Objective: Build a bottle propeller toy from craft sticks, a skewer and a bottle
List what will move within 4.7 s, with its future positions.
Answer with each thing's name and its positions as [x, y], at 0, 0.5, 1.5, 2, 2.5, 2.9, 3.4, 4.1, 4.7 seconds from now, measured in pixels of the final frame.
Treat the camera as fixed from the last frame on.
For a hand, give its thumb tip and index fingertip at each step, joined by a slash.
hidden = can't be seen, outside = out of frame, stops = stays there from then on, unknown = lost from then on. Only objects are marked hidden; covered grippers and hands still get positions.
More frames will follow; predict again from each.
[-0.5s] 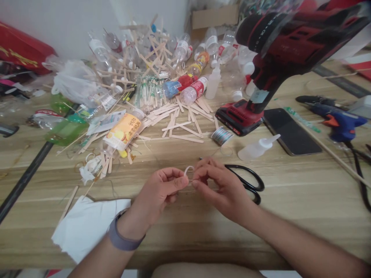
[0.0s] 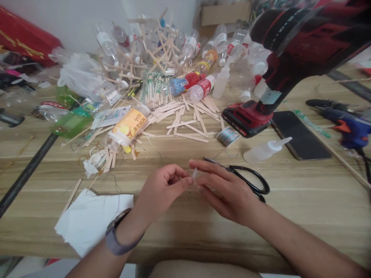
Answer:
white plastic ring: [195, 175] [195, 171] [193, 173] [198, 175] [197, 176] [196, 176] [198, 178] [197, 179] [202, 183]
left hand: [194, 178]/[189, 182] [192, 171]/[194, 179] [195, 177]/[194, 185] [196, 183]/[193, 189] [191, 183]/[196, 184] [192, 186]/[196, 188] [198, 179]/[192, 186] [194, 174]/[190, 180] [190, 176]/[191, 182]
right hand: [202, 186]/[195, 190] [200, 184]/[195, 189] [197, 178]/[194, 179] [203, 182]/[198, 186] [202, 182]/[201, 189] [201, 182]/[202, 189] [201, 178]/[200, 184] [206, 177]/[204, 185] [209, 172]/[210, 181]

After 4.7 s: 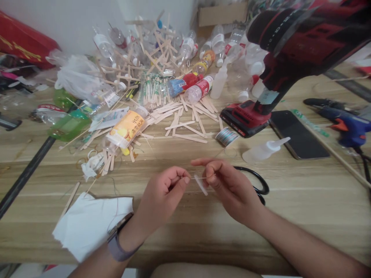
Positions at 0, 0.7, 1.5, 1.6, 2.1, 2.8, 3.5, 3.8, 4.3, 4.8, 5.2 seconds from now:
white plastic ring: [201, 185] [208, 187] [207, 187] [207, 187] [201, 186] [204, 184] [207, 184] [208, 185] stops
thin rubber band strand: [198, 178] [201, 182] [203, 178] [200, 185] [198, 184] [202, 179] [197, 181] [195, 181] [192, 183] [193, 180] hidden
left hand: [189, 178]/[190, 184] [192, 185]/[199, 190] [188, 188]/[199, 188] [185, 187]/[195, 190] [191, 185]/[196, 187] [185, 183]/[193, 183] [194, 184]/[196, 186] [190, 183]/[194, 187] [183, 185]/[186, 188] [184, 184]/[191, 183] [185, 182]/[193, 184]
right hand: [207, 174]/[209, 183] [209, 172]/[207, 181] [206, 171]/[208, 178] [205, 174]/[204, 181] [203, 175]/[202, 182] [213, 169]/[214, 178] [201, 178]/[195, 185] [201, 181]/[195, 186] [201, 181]/[199, 188] stops

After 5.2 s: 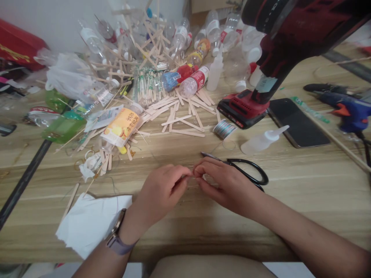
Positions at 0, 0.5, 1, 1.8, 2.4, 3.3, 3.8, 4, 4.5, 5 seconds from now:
white plastic ring: [208, 179] [197, 184] [196, 184] [195, 184] hidden hidden [194, 183] [193, 179] [193, 177] [195, 186]
left hand: [183, 177]/[191, 178] [187, 183]/[191, 187] [187, 180]/[193, 181] [188, 183]/[192, 189] [188, 180]/[192, 184] [191, 184]/[191, 189] [188, 178]/[187, 182] [185, 174]/[183, 178] [191, 175]/[188, 179] [189, 179]/[190, 185]

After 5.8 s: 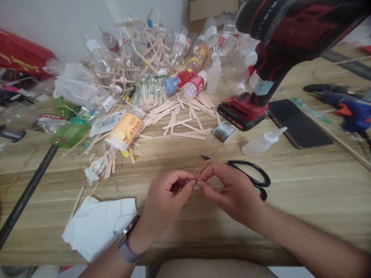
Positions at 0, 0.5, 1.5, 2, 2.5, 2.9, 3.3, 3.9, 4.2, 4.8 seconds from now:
white plastic ring: [194, 180] [193, 175] [193, 184] [193, 168] [196, 191] [151, 155] [180, 170] [188, 171] [188, 177] [190, 180]
thin rubber band strand: hidden hidden [195, 175] [198, 173] [198, 185] [165, 162] [186, 179] [191, 181] [193, 186] [194, 180]
left hand: [190, 182]/[195, 181] [185, 181]/[190, 181] [182, 180]/[186, 179] [181, 178]/[186, 177] [189, 183]/[197, 190] [153, 159]/[156, 162] [175, 168]/[180, 172] [183, 173]/[188, 177] [184, 174]/[190, 177] [187, 176]/[192, 177]
right hand: [200, 181]/[203, 188] [198, 179]/[205, 187] [206, 175]/[205, 180] [210, 172]/[212, 177] [205, 176]/[210, 184] [214, 158]/[222, 165] [200, 177]/[198, 178] [194, 183]/[193, 181] [196, 182]/[193, 183] [196, 183]/[196, 186]

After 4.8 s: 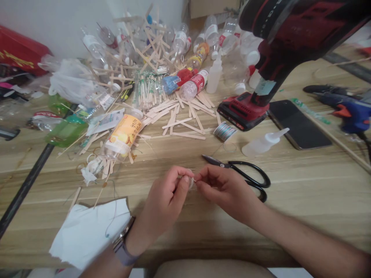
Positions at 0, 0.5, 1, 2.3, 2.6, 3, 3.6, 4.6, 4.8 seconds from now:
white plastic ring: [190, 181] [190, 182] [192, 184] [187, 176] [186, 175] [190, 180] [189, 178] [190, 184] [190, 183]
thin rubber band strand: [194, 181] [194, 183] [196, 186] [195, 172] [187, 165] [199, 183] [195, 188] stops
left hand: [187, 177]/[192, 178] [185, 176]/[190, 180] [186, 175]/[190, 181] [184, 171]/[186, 174] [182, 169]/[184, 172] [188, 173]/[190, 178] [187, 172]/[188, 180] [192, 172]/[191, 181] [190, 172]/[189, 180]
right hand: [196, 184]/[196, 187] [202, 189]/[201, 192] [205, 193]/[203, 196] [205, 159]/[202, 167] [203, 163]/[201, 158] [195, 173]/[195, 174] [196, 184]/[194, 187] [201, 184]/[195, 195] [202, 183]/[200, 195]

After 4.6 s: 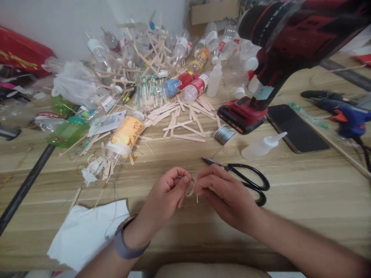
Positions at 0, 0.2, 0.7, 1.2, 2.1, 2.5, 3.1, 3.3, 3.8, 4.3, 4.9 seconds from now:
white plastic ring: [190, 186] [190, 185] [200, 180] [195, 188] [195, 192] [195, 193] [194, 195] [195, 198] [194, 198] [193, 201] [194, 194]
thin rubber band strand: [197, 194] [198, 192] [197, 178] [195, 182] [194, 186] [195, 189] [195, 190] [193, 190] [192, 187] [196, 190] [197, 190]
left hand: [192, 174]/[191, 183] [190, 174]/[189, 182] [188, 183]/[193, 182] [191, 185]/[194, 183] [194, 178]/[192, 189] [194, 184]/[193, 191] [192, 189]/[192, 195] [190, 189]/[190, 195] [186, 184]/[188, 188] [188, 188]/[190, 198] [190, 189]/[194, 194]
right hand: [202, 186]/[196, 197] [202, 185]/[200, 197] [203, 173]/[205, 181] [202, 179]/[199, 187] [200, 181]/[198, 190] [200, 183]/[200, 193] [197, 187]/[199, 195] [197, 188]/[197, 195] [195, 185]/[198, 192] [194, 187]/[197, 194] [194, 191]/[197, 193]

